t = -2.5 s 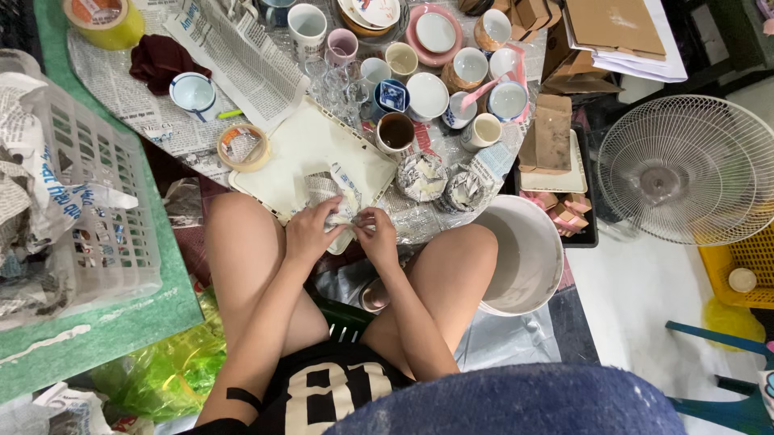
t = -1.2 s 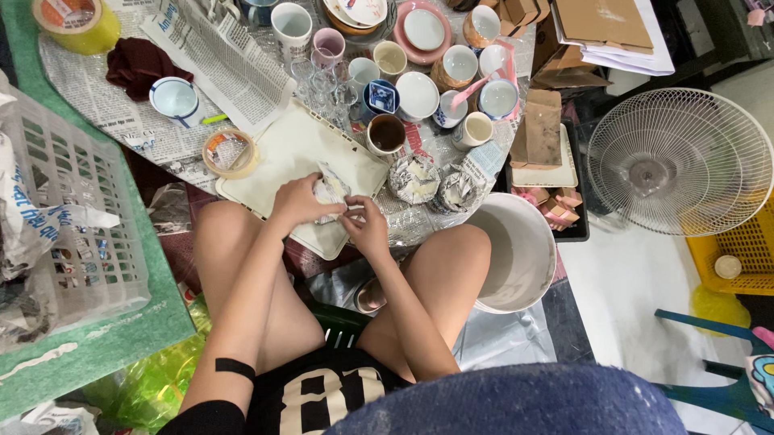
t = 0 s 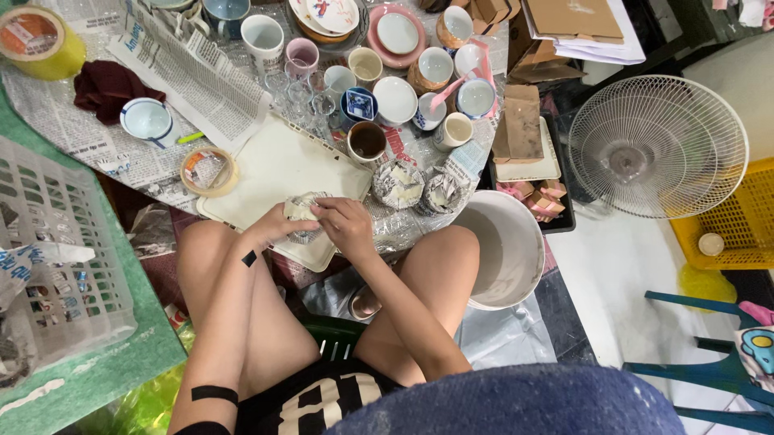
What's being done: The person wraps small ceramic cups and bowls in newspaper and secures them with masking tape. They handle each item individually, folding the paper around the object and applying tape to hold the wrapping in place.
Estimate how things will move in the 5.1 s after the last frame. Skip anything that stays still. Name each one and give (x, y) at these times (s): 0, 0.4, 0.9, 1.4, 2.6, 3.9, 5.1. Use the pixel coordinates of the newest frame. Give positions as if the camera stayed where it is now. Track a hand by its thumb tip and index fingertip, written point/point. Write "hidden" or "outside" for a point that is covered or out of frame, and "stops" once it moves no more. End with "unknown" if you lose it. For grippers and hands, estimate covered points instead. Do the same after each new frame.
newspaper-wrapped cup: (304, 216) (294, 200) (294, 223) (300, 222) (306, 227) (322, 226) (323, 202)
thin masking tape roll: (208, 172) (208, 172) (208, 172) (208, 172) (208, 172) (293, 191) (293, 196)
left hand: (314, 227)/(317, 206) (310, 227)/(283, 186) (302, 246)/(256, 212) (307, 246)/(305, 221) (316, 253)/(316, 226) (313, 217)/(306, 204) (303, 219)/(296, 207)
right hand: (318, 214)/(315, 208) (324, 228)/(329, 197) (309, 238)/(319, 210) (315, 239)/(321, 222) (329, 223)/(335, 214) (320, 227)/(323, 210) (345, 216)/(341, 200)

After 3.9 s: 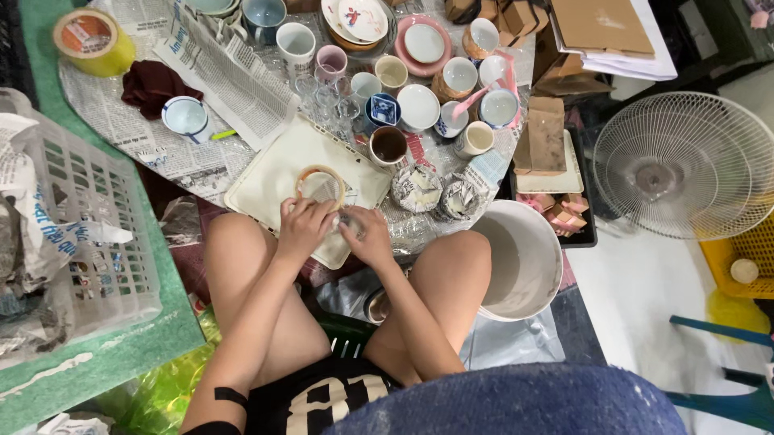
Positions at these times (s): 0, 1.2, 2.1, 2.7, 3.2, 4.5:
newspaper-wrapped cup: (345, 221) (345, 200) (345, 199) (336, 205) stops
thin masking tape roll: (319, 188) (318, 193) (320, 194) (322, 193) (329, 245) (326, 323)
left hand: (335, 216)/(329, 202) (326, 217)/(320, 205) (337, 218)/(337, 207) (323, 205)/(325, 196) (335, 220)/(340, 216) (346, 291)/(347, 293)
right hand: (341, 225)/(345, 210) (365, 217)/(363, 201) (361, 228)/(349, 224) (369, 212)/(369, 204) (342, 238)/(340, 213) (362, 280)/(361, 278)

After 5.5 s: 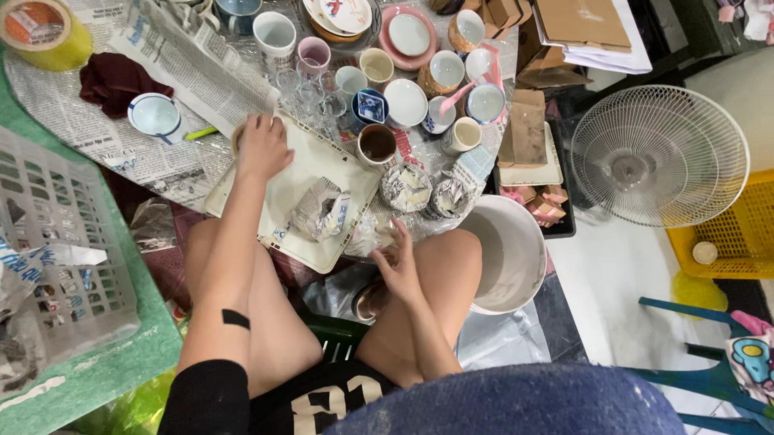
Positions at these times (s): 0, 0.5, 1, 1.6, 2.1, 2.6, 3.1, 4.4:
thin masking tape roll: (246, 138) (262, 145) stops
strip of masking tape: (385, 240) (344, 224) (337, 219) (346, 213) (352, 213) (349, 217) (327, 222) hidden
left hand: (292, 151)/(277, 128) (324, 257)/(304, 210) (316, 235)/(296, 212) (318, 234)/(318, 221) (319, 218)/(321, 220) (313, 227)/(326, 214) stops
right hand: (376, 253)/(392, 221) (331, 235)/(361, 200) (323, 229)/(361, 193) (324, 226)/(365, 193) (342, 226)/(368, 198) (346, 224)/(368, 198) (325, 231)/(341, 220) (323, 236)/(347, 228)

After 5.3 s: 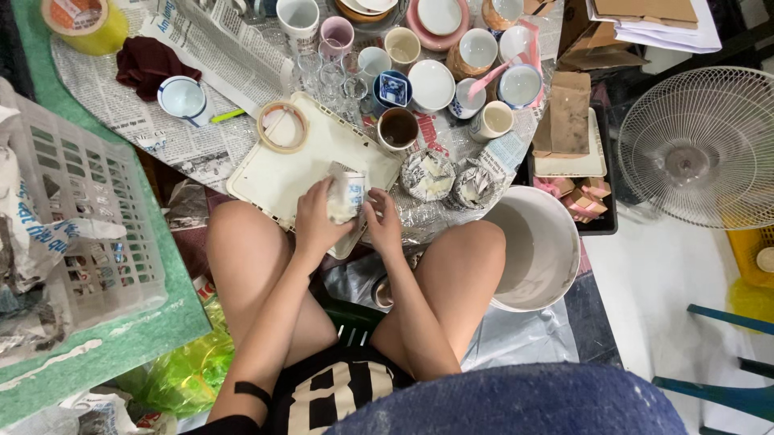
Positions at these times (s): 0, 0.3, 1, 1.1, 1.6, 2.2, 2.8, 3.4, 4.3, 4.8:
newspaper-wrapped cup: (343, 193) (337, 210) (339, 207) (336, 207) (330, 213) (329, 209) (329, 209) (331, 214) (326, 211) (327, 209)
left hand: (350, 223)/(329, 179) (301, 200)/(333, 200) (330, 220)/(327, 191) (333, 222)/(332, 190) (316, 230)/(320, 214) (317, 207)/(315, 199) (341, 222)/(335, 201) (338, 220)/(337, 202) (342, 230)/(330, 196) (342, 222)/(331, 193)
right hand: (366, 204)/(372, 189) (372, 201)/(366, 189) (358, 211)/(355, 197) (351, 215)/(346, 202) (330, 223)/(342, 187) (335, 224)/(336, 205) (344, 204)/(349, 198) (350, 201)/(343, 191) (340, 206)/(340, 185) (342, 211)/(340, 190)

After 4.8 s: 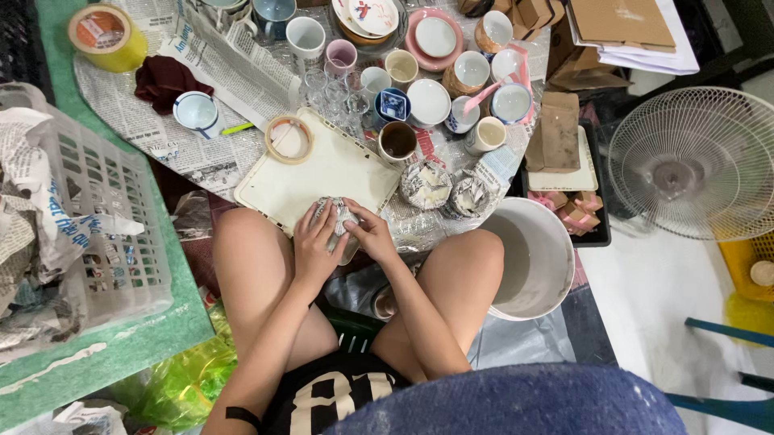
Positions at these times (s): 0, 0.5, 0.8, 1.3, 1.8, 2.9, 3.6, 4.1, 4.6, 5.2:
newspaper-wrapped cup: (331, 220) (332, 219) (332, 219) (332, 221) (333, 200) (326, 197) stops
thin masking tape roll: (288, 139) (288, 139) (288, 139) (288, 139) (288, 139) (351, 236) (331, 254) (331, 260) (332, 265) hidden
strip of masking tape: hidden hidden hidden hidden hidden hidden hidden hidden (359, 264) (376, 270)
left hand: (346, 233)/(335, 205) (347, 233)/(334, 207) (348, 236)/(338, 208) (345, 240)/(330, 208) (345, 218)/(313, 202) (359, 253)/(353, 233) (358, 274)/(335, 237) (372, 279)/(376, 252) (343, 276)/(348, 254) (353, 290)/(350, 286)
right hand: (346, 223)/(344, 203) (348, 216)/(344, 203) (350, 214)/(346, 204) (343, 220)/(342, 205) (365, 211)/(370, 193) (367, 226)/(370, 223) (374, 266)/(382, 258) (375, 273)/(374, 271) (384, 265)/(388, 262) (365, 276)/(397, 257)

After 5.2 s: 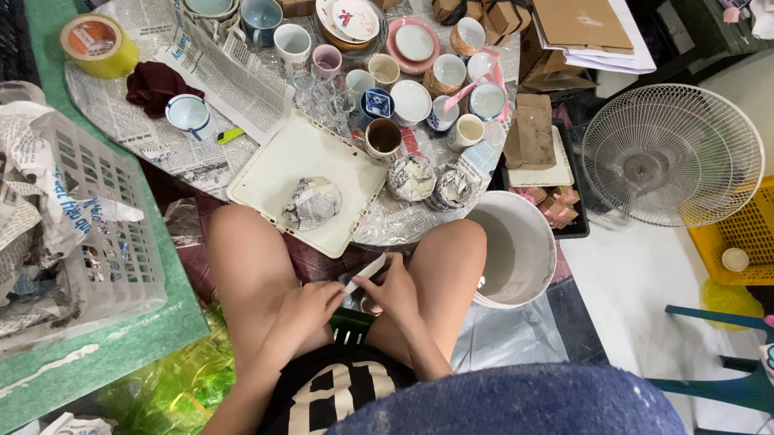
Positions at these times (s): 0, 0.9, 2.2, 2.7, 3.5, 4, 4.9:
thin masking tape roll: hidden hidden (320, 280) (323, 284) (264, 159) stops
strip of masking tape: (365, 273) (358, 275) hidden hidden (411, 239) (378, 252) (339, 258)
left hand: (343, 294)/(340, 290) (340, 287)/(341, 282) (339, 272)/(334, 270) (342, 275)/(336, 274) (315, 181)/(304, 160) (368, 247)/(360, 256) (344, 262)/(327, 244)
right hand: (354, 280)/(385, 260) (373, 264)/(370, 253) (359, 276)/(347, 268) (348, 281)/(350, 274) (403, 254)/(411, 232) (382, 260)/(391, 234) (360, 264)/(360, 257)

